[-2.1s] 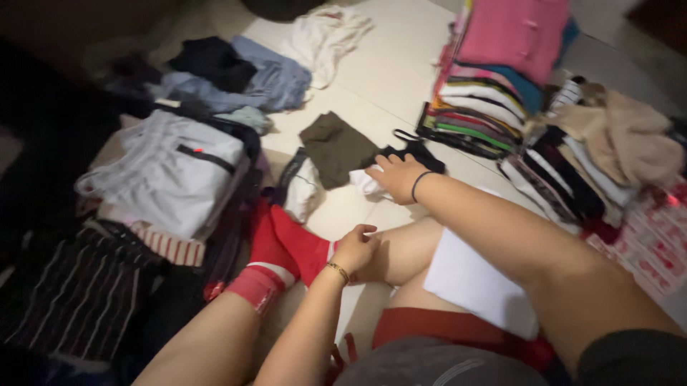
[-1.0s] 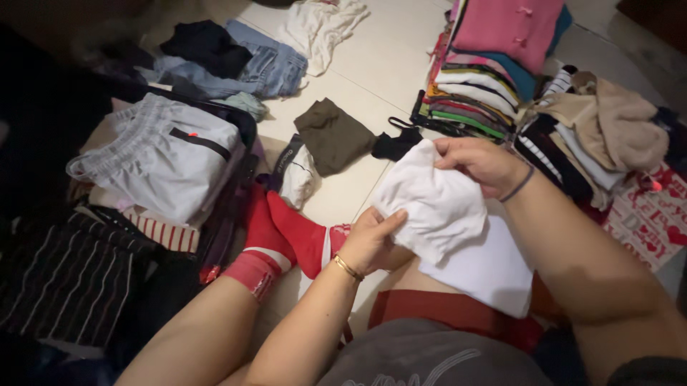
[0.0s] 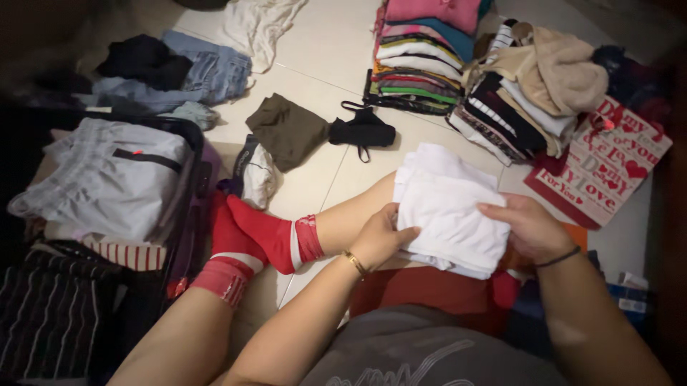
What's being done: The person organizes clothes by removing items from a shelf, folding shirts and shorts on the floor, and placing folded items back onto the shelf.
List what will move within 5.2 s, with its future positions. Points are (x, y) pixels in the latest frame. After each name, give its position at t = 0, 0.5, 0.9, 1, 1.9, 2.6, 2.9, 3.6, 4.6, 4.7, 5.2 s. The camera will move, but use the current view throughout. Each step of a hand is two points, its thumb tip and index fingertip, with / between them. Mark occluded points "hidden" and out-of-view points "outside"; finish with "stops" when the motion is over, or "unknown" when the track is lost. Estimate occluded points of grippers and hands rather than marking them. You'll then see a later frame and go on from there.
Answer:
black strappy crop top: (362, 132) (362, 132) (362, 132) (362, 132) (369, 101) (409, 192) (388, 206) (352, 260) (365, 187) (360, 194) (357, 185)
left hand: (418, 230)/(412, 211) (446, 237)/(448, 191) (379, 201)/(383, 180) (363, 197)/(368, 183) (363, 178)/(333, 134) (389, 219)/(386, 168) (382, 211)/(379, 176) (337, 261)/(378, 220) (289, 208)/(283, 201) (275, 207)/(269, 201) (244, 182)/(261, 193)
right hand: (484, 206)/(468, 201) (454, 215)/(468, 179) (414, 140)/(414, 127) (401, 140)/(403, 125) (403, 78)/(385, 75) (468, 150)/(428, 145) (428, 255)/(401, 201) (403, 226)/(375, 170) (419, 160)/(434, 141) (423, 152)/(443, 137) (433, 117)/(435, 98)

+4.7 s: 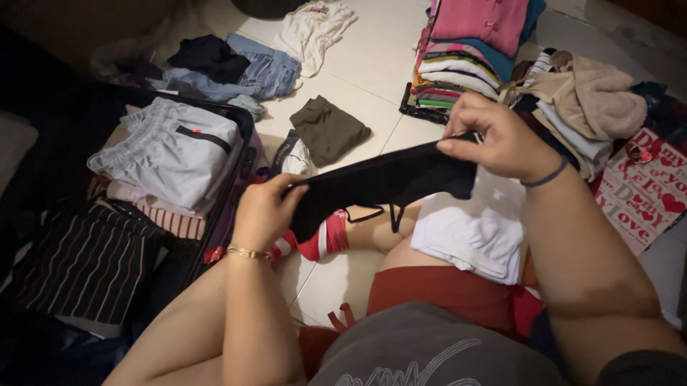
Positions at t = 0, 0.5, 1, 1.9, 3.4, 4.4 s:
black strappy crop top: (384, 182) (382, 175) (357, 206) (386, 178) (469, 226) (458, 245)
left hand: (306, 188)/(300, 182) (282, 163)/(294, 175) (330, 171)/(348, 172) (351, 184)/(368, 158) (444, 201)/(453, 216) (462, 249)/(476, 204)
right hand: (445, 150)/(463, 138) (456, 122)/(460, 107) (362, 183)/(358, 162) (418, 149)/(397, 143) (507, 203)/(499, 207) (472, 218)/(472, 193)

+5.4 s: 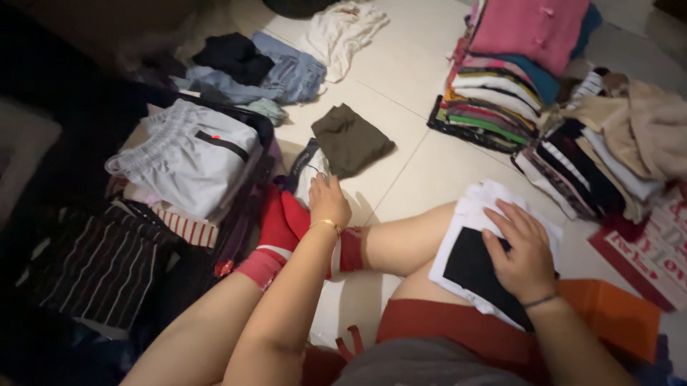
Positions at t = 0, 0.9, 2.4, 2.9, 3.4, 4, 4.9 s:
small white garment: (488, 214) (499, 219) (399, 102) (404, 95) stops
black strappy crop top: (485, 272) (503, 275) (393, 130) (399, 119) stops
cream shirt with red label: (343, 34) (343, 34) (343, 34) (343, 34) (324, 43) (333, 22) (447, 215)
left hand: (344, 198)/(335, 176) (471, 262)/(441, 244) (365, 143)/(356, 132) (345, 154)/(333, 133) (339, 160)/(330, 136) (361, 123)/(366, 116) (418, 168)/(451, 159)
right hand: (483, 233)/(484, 211) (526, 264)/(516, 260) (410, 145)/(435, 110) (370, 120)/(371, 114) (326, 77)/(325, 85) (369, 6)/outside (516, 232)/(489, 210)

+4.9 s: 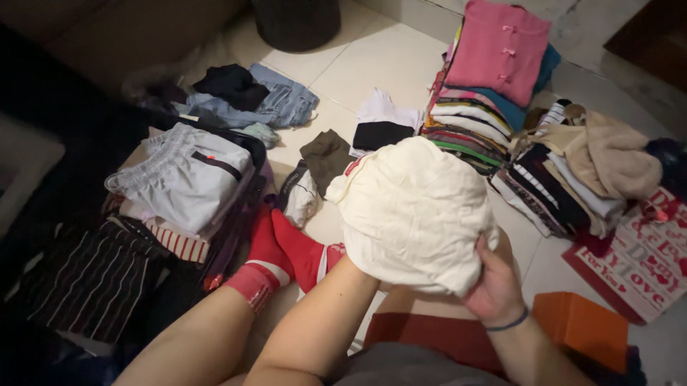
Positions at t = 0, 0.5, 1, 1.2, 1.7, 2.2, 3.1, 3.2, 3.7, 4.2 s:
cream shirt with red label: (416, 217) (478, 248) (474, 271) (467, 269) (481, 275) (472, 272) (465, 269) (469, 268) (503, 265) (529, 245)
left hand: (393, 176)/(423, 169) (415, 193)/(454, 195) (369, 215)/(395, 221) (389, 242)/(389, 229) (404, 275)/(401, 264) (395, 278)/(396, 249) (449, 326)/(467, 288) (448, 320)/(457, 293) (472, 336)/(495, 313) (453, 230)/(474, 210)
right hand: (480, 234)/(459, 216) (552, 271)/(544, 241) (535, 297)/(535, 272) (538, 286)/(519, 274) (530, 316)/(525, 278) (532, 312)/(533, 279) (524, 270)/(509, 265) (521, 270)/(506, 264) (549, 268)/(516, 242) (512, 343)/(504, 278)

